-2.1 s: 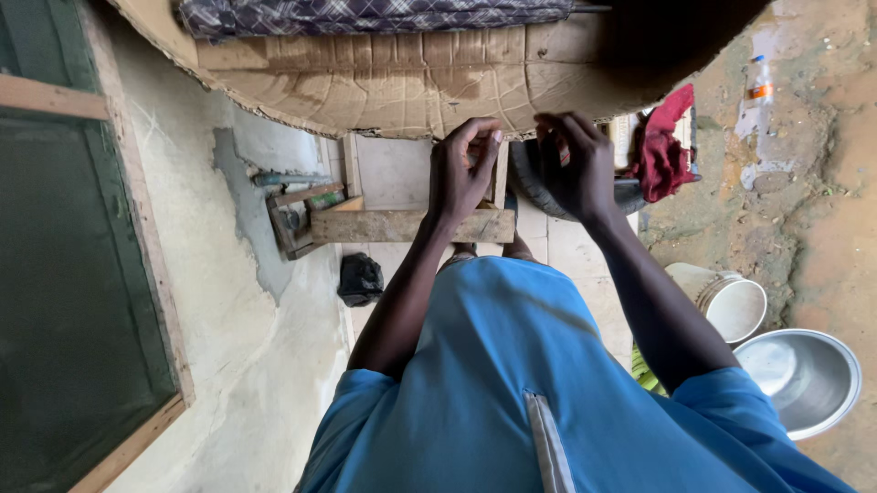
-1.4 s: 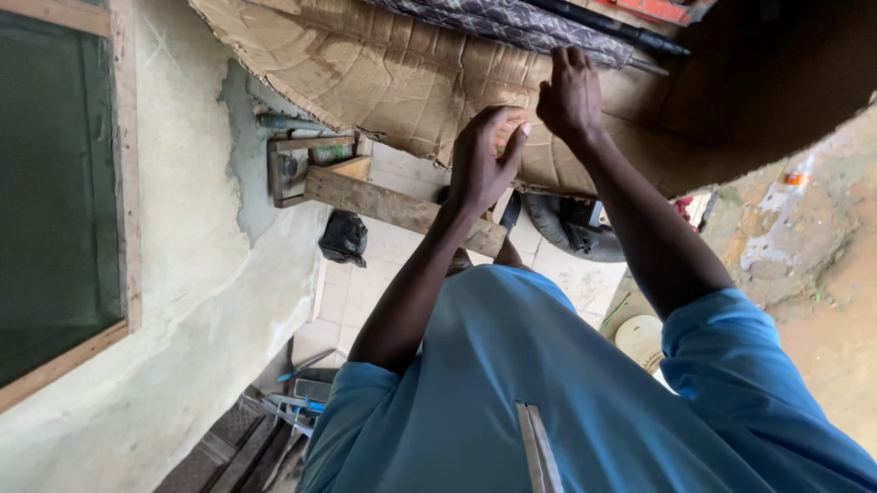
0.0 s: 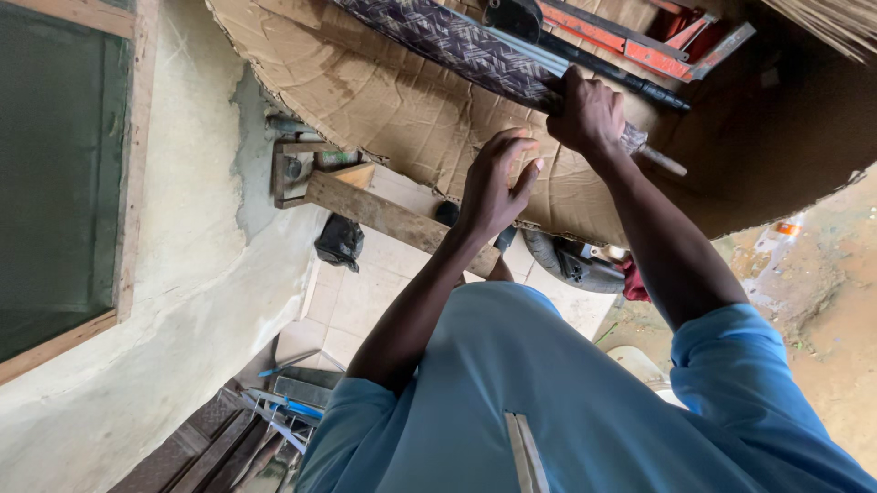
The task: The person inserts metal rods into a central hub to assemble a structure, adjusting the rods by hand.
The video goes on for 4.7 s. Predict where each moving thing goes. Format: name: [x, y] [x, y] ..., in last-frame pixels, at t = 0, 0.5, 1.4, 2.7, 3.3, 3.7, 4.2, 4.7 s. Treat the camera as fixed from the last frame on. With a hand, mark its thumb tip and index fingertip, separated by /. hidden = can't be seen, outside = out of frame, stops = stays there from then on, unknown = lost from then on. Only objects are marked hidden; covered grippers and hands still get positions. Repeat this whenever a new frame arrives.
folded purple patterned umbrella: [438, 37] [375, 34] [196, 120] [54, 357] [102, 467] outside outside [204, 492]
left hand: [540, 162]/[533, 143] [499, 158]/[494, 140] [392, 208]/[381, 209] [332, 352]/[330, 321] [321, 399]/[321, 375] [254, 464]/[262, 442] outside/[242, 477] outside/[248, 490]
right hand: [554, 110]/[562, 82] [542, 127]/[553, 106] [428, 240]/[450, 203] [389, 318]/[391, 273] [405, 316]/[412, 297] [364, 354]/[344, 347] outside outside

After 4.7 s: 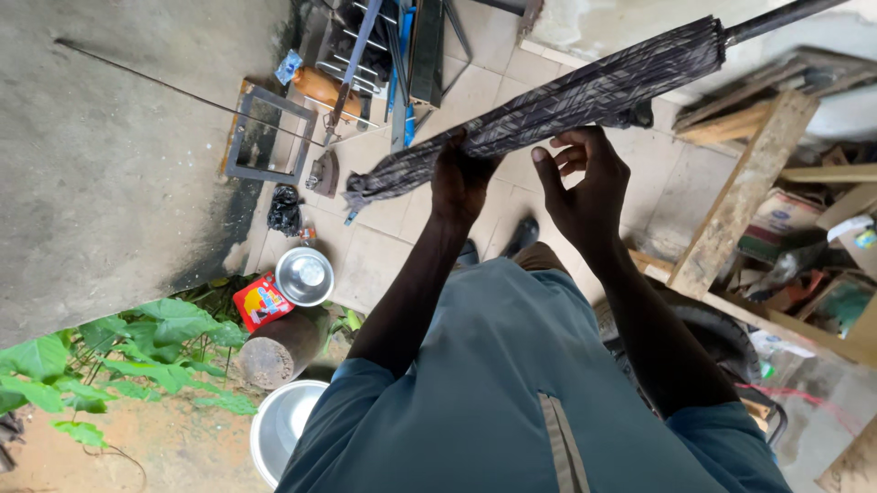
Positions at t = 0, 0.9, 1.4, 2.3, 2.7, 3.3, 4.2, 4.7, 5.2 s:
folded purple patterned umbrella: [555, 110] outside [331, 12] [260, 109] [258, 114] [231, 109] [220, 118] stops
left hand: [452, 137]/[472, 126] [403, 100]/[416, 90] [320, 140]/[333, 129] [269, 189]/[274, 182] [254, 174]/[259, 170] [220, 162]/[226, 158] [222, 158]/[230, 155] [232, 149]/[238, 149] [252, 155]/[248, 148]
right hand: [537, 151]/[560, 139] [406, 45]/[417, 36] [326, 55]/[324, 32] [268, 130]/[267, 117] [269, 130]/[263, 117] [241, 122]/[234, 103] [257, 132]/[245, 102] [256, 124]/[243, 97] [277, 110]/[273, 91]

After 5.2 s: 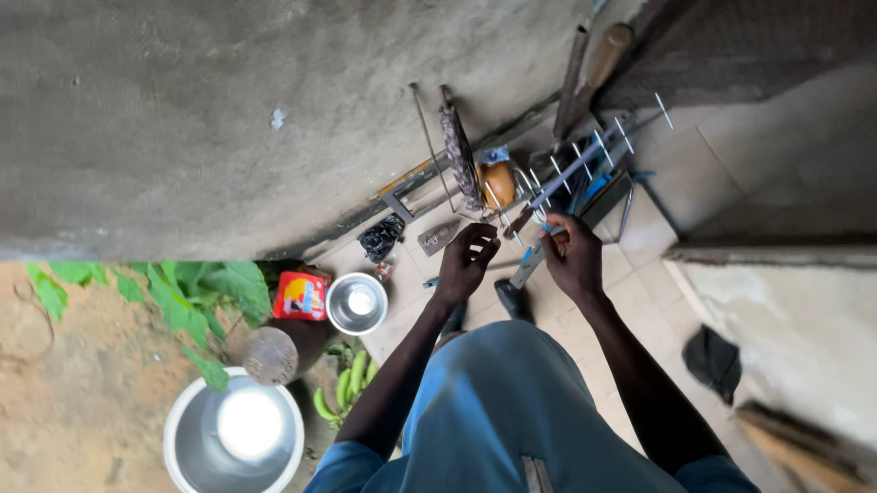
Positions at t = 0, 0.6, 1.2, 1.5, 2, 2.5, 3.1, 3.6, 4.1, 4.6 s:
left hand: [496, 242]/[495, 231] [555, 322]/[560, 308] outside outside outside outside outside outside outside outside
right hand: [540, 232]/[549, 218] [591, 344]/[603, 337] outside outside outside outside outside outside outside outside

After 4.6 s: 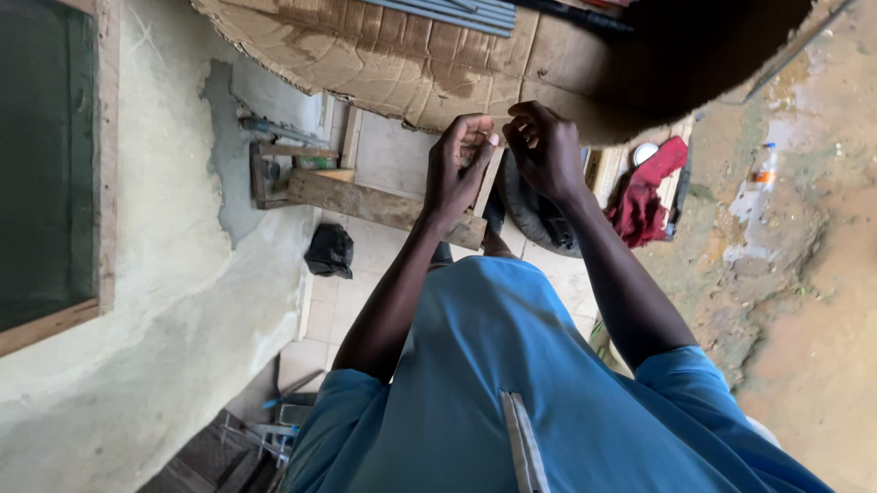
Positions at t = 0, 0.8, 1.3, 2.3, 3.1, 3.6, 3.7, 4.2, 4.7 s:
thin grey metal rod: [456, 4] [456, 4] outside [356, 23] [284, 99] [156, 239] [56, 305] [57, 487] outside
left hand: [494, 137]/[490, 123] [497, 79]/[482, 58] [495, 83]/[474, 59] [460, 112]/[441, 88] [404, 146]/[404, 124] [371, 191]/[368, 171] [357, 195]/[353, 179] [303, 256]/[284, 242] [272, 303]/[253, 297]
right hand: [510, 129]/[512, 110] [499, 43]/[502, 24] [513, 26]/[513, 4] [482, 144]/[479, 131] [459, 203]/[459, 194] [365, 184]/[364, 154] [297, 215]/[288, 171] [265, 297]/[251, 291] [201, 383]/[186, 383]

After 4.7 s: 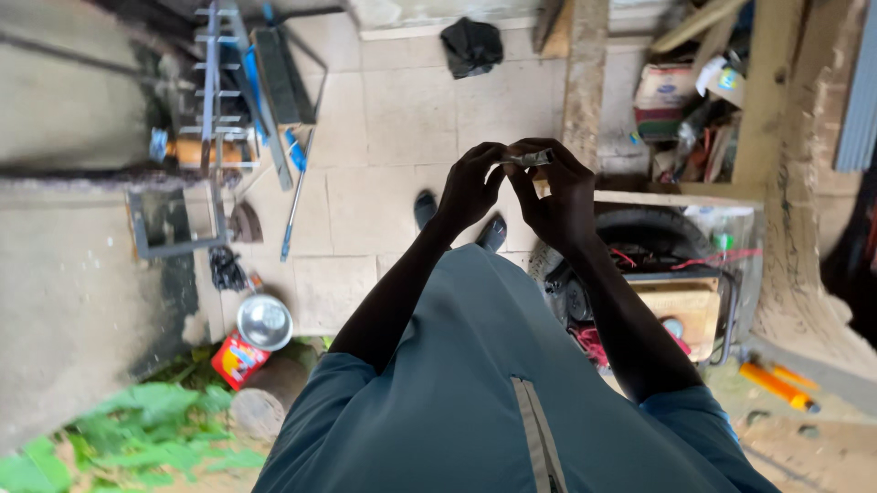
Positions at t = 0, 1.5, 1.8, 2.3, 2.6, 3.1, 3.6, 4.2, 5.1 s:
thin grey metal rod: [523, 159] [169, 200] [170, 199] [138, 207] [80, 207] [99, 188] [173, 146] [234, 141] [252, 138]
left hand: [503, 169]/[510, 151] [213, 210]/[190, 198] [205, 205]/[183, 199] [175, 215]/[136, 202] [139, 228]/[83, 204] [151, 224]/[123, 191] [219, 181]/[210, 168] [232, 186]/[228, 177] [233, 189]/[229, 181]
right hand: [509, 165]/[512, 152] [121, 206]/[110, 201] [131, 203]/[122, 198] [115, 208]/[97, 210] [92, 220]/[63, 226] [132, 226]/[135, 217] [234, 206]/[235, 205] [270, 173]/[269, 172] [272, 150]/[268, 144]

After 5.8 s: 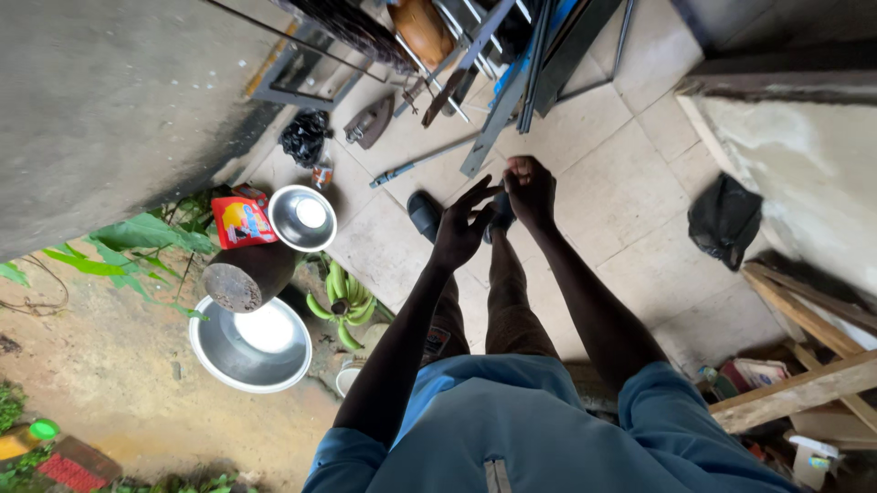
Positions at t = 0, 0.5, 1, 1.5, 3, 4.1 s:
left hand: [491, 210]/[496, 182] [511, 238]/[525, 219] [561, 254]/[583, 241] [579, 293]/[596, 285] outside outside
right hand: [508, 170]/[509, 162] [558, 209]/[562, 195] [617, 269]/[619, 253] [613, 332]/[618, 318] outside outside

